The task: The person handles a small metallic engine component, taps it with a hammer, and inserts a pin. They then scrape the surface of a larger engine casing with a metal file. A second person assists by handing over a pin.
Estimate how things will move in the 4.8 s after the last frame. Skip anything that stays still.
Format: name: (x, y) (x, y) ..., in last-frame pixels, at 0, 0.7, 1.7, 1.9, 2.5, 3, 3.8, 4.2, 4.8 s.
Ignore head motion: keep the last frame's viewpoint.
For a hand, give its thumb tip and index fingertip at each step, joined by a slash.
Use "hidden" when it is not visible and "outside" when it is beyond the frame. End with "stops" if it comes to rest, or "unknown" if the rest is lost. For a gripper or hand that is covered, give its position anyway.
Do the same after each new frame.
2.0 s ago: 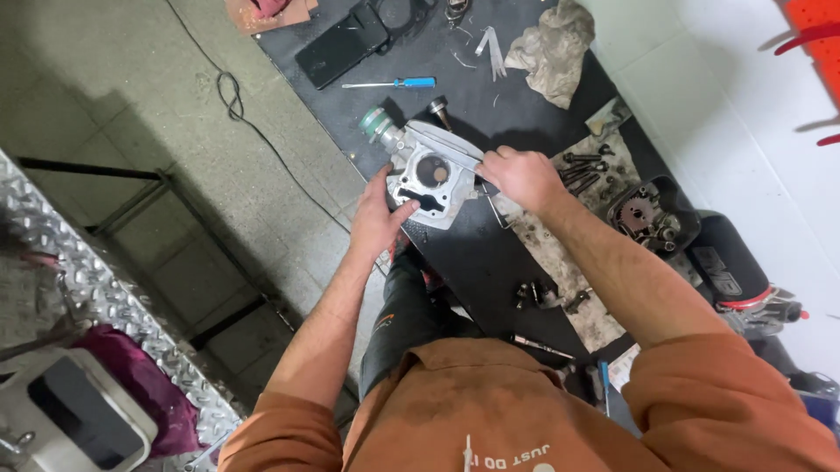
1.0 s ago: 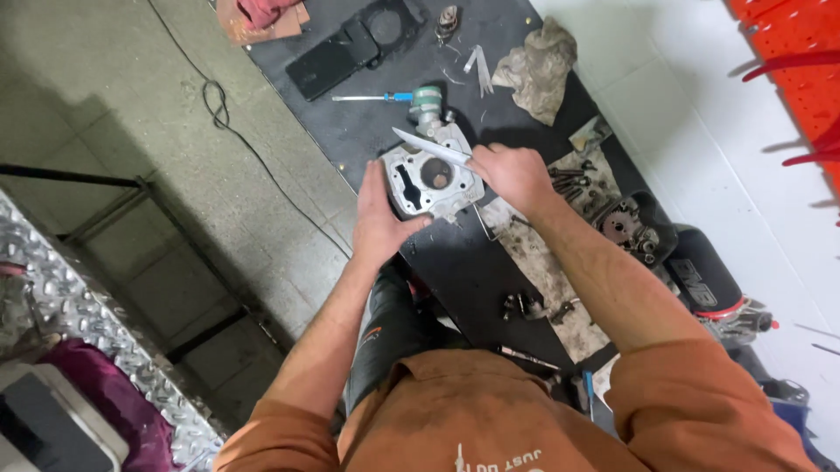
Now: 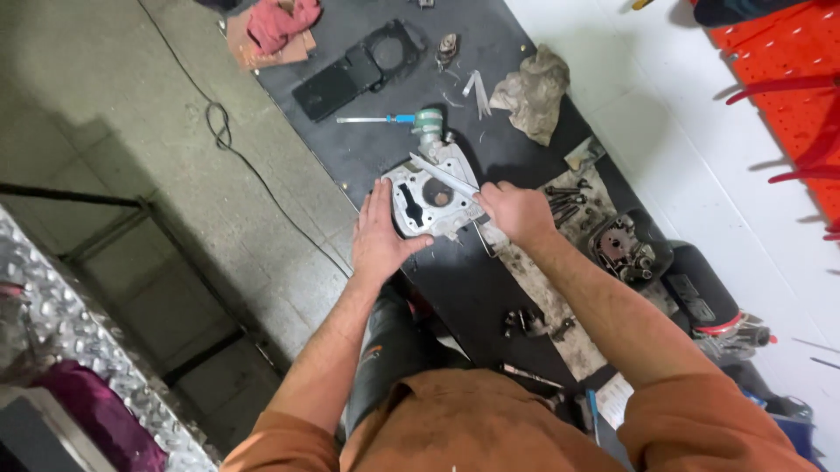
flat metal file blade with black handle: (454, 182) (452, 171) (456, 181) (442, 150) (451, 173) (454, 163) (458, 186) (459, 192) (470, 180)
right hand: (479, 202)/(495, 205) (477, 190)/(492, 192) (484, 192)/(494, 189) (470, 169)/(483, 167) (476, 199)/(487, 197) (478, 182)/(493, 185) (475, 209)/(489, 210) (477, 211)/(493, 213) (472, 215)/(483, 217)

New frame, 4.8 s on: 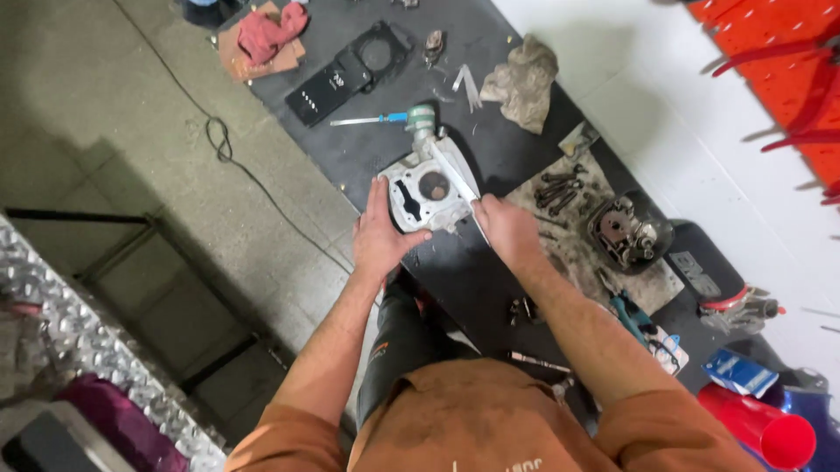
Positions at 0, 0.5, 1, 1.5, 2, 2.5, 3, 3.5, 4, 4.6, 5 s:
flat metal file blade with black handle: (461, 185) (487, 183) (450, 171) (462, 171) (441, 164) (447, 168) (442, 172) (461, 167) (452, 167) (469, 163) (459, 165)
left hand: (428, 240)/(376, 179) (417, 243)/(391, 165) (418, 240)/(388, 162) (418, 241)/(389, 164) (422, 243)/(393, 167) (422, 243)/(391, 166) (420, 242)/(390, 164) (418, 241)/(388, 166) (419, 245)/(391, 165) (418, 243)/(389, 162) (418, 237)/(390, 158)
right hand: (467, 219)/(478, 220) (503, 201)/(522, 202) (471, 187)/(489, 188) (479, 190)/(498, 191) (464, 184)/(481, 179) (465, 185)/(482, 181) (472, 182)/(482, 178) (479, 185)/(497, 183) (477, 190)/(480, 184) (490, 190)/(491, 185) (481, 184)/(501, 183)

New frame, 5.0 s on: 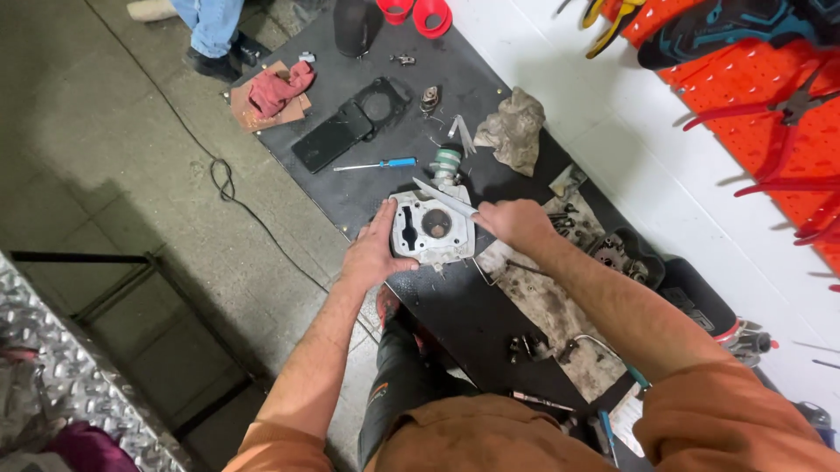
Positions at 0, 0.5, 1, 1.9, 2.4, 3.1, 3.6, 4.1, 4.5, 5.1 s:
silver engine cylinder head: (434, 224) (432, 226) (432, 221) (427, 207) (434, 210) (454, 197) (454, 199) (453, 200) (458, 204) (442, 190)
flat metal file blade with black handle: (454, 203) (459, 224) (513, 308) (468, 297) (459, 281) (443, 215) (447, 210) (457, 221) (460, 221) (450, 213)
left hand: (415, 271)/(389, 197) (413, 273)/(387, 197) (409, 264)/(387, 193) (381, 190)/(380, 181) (387, 185)/(411, 156) (409, 195)/(416, 154) (409, 196)/(412, 157) (409, 201)/(413, 159) (413, 206)/(424, 157) (413, 180)/(398, 169)
right hand: (475, 221)/(494, 220) (476, 244)/(491, 243) (520, 329)/(518, 334) (469, 303)/(466, 306) (461, 299)/(465, 295) (446, 244)/(456, 232) (449, 235)/(461, 225) (447, 243)/(460, 235) (447, 246)/(467, 238) (433, 226)/(453, 220)

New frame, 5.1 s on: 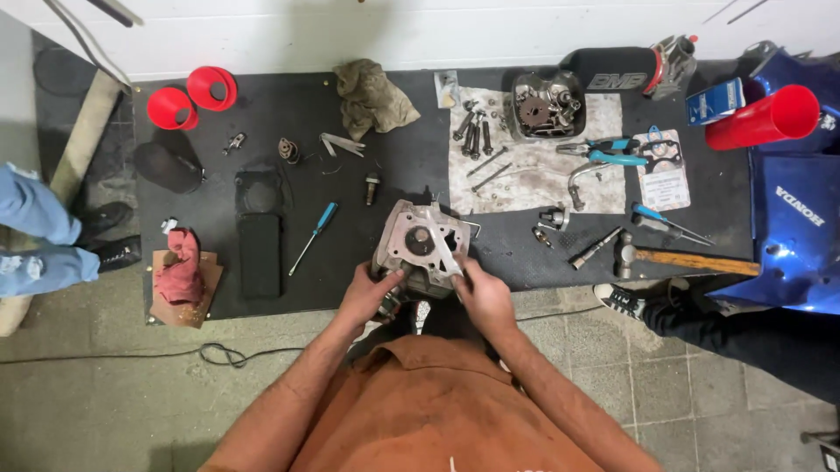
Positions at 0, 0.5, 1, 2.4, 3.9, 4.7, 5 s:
silver engine cylinder head: (421, 246) (397, 254) (400, 250) (418, 233) stops
flat metal file blade with black handle: (448, 257) (410, 267) (428, 250) (504, 254) (480, 256) (446, 253) (447, 253)
left hand: (401, 271)/(377, 263) (382, 288)/(368, 283) (397, 286)/(390, 284) (437, 251)/(441, 243) (431, 222)/(444, 190) (430, 277)/(430, 236) (430, 276)/(433, 232)
right hand: (451, 280)/(454, 258) (413, 284)/(419, 260) (427, 270)/(433, 244) (496, 272)/(508, 243) (488, 287)/(492, 264) (467, 293)/(458, 266) (468, 290)/(460, 261)

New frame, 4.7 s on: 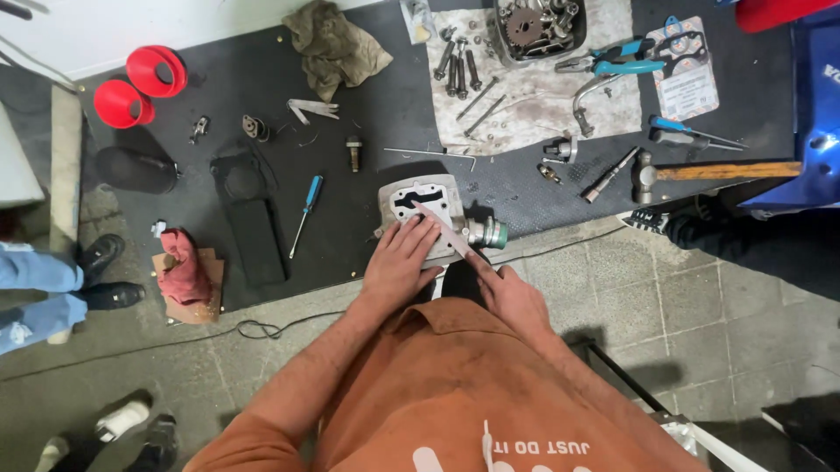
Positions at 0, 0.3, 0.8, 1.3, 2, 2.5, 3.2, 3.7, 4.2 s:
right hand: (481, 286)/(470, 254) (482, 280)/(471, 248) (481, 282)/(470, 250) (477, 289)/(468, 257) (486, 269)/(471, 242) (490, 258)/(470, 235) (486, 261)/(469, 236) (481, 260)/(462, 235) (478, 257)/(461, 234)

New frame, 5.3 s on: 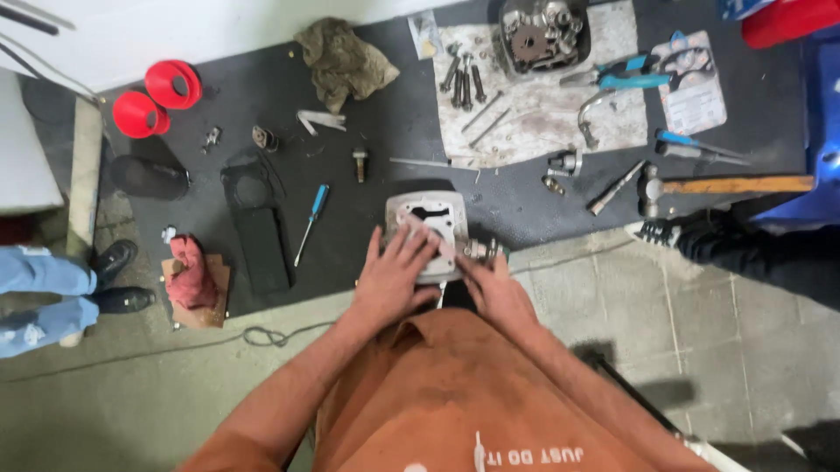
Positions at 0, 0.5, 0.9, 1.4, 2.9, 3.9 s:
silver engine cylinder head: (428, 236) (428, 230) (427, 232) (428, 232) (430, 239) (449, 245)
flat metal file blade with black handle: (446, 250) (450, 241) (450, 242) (451, 244) (455, 248) (535, 172)
left hand: (436, 297)/(433, 241) (443, 285)/(443, 228) (441, 281)/(444, 229) (442, 284)/(447, 232) (445, 291)/(450, 237) (235, 285)/(207, 284)
right hand: (466, 278)/(456, 249) (467, 274)/(462, 247) (465, 286)/(461, 259) (468, 293)/(465, 266) (467, 296)/(464, 262) (543, 220)/(544, 199)

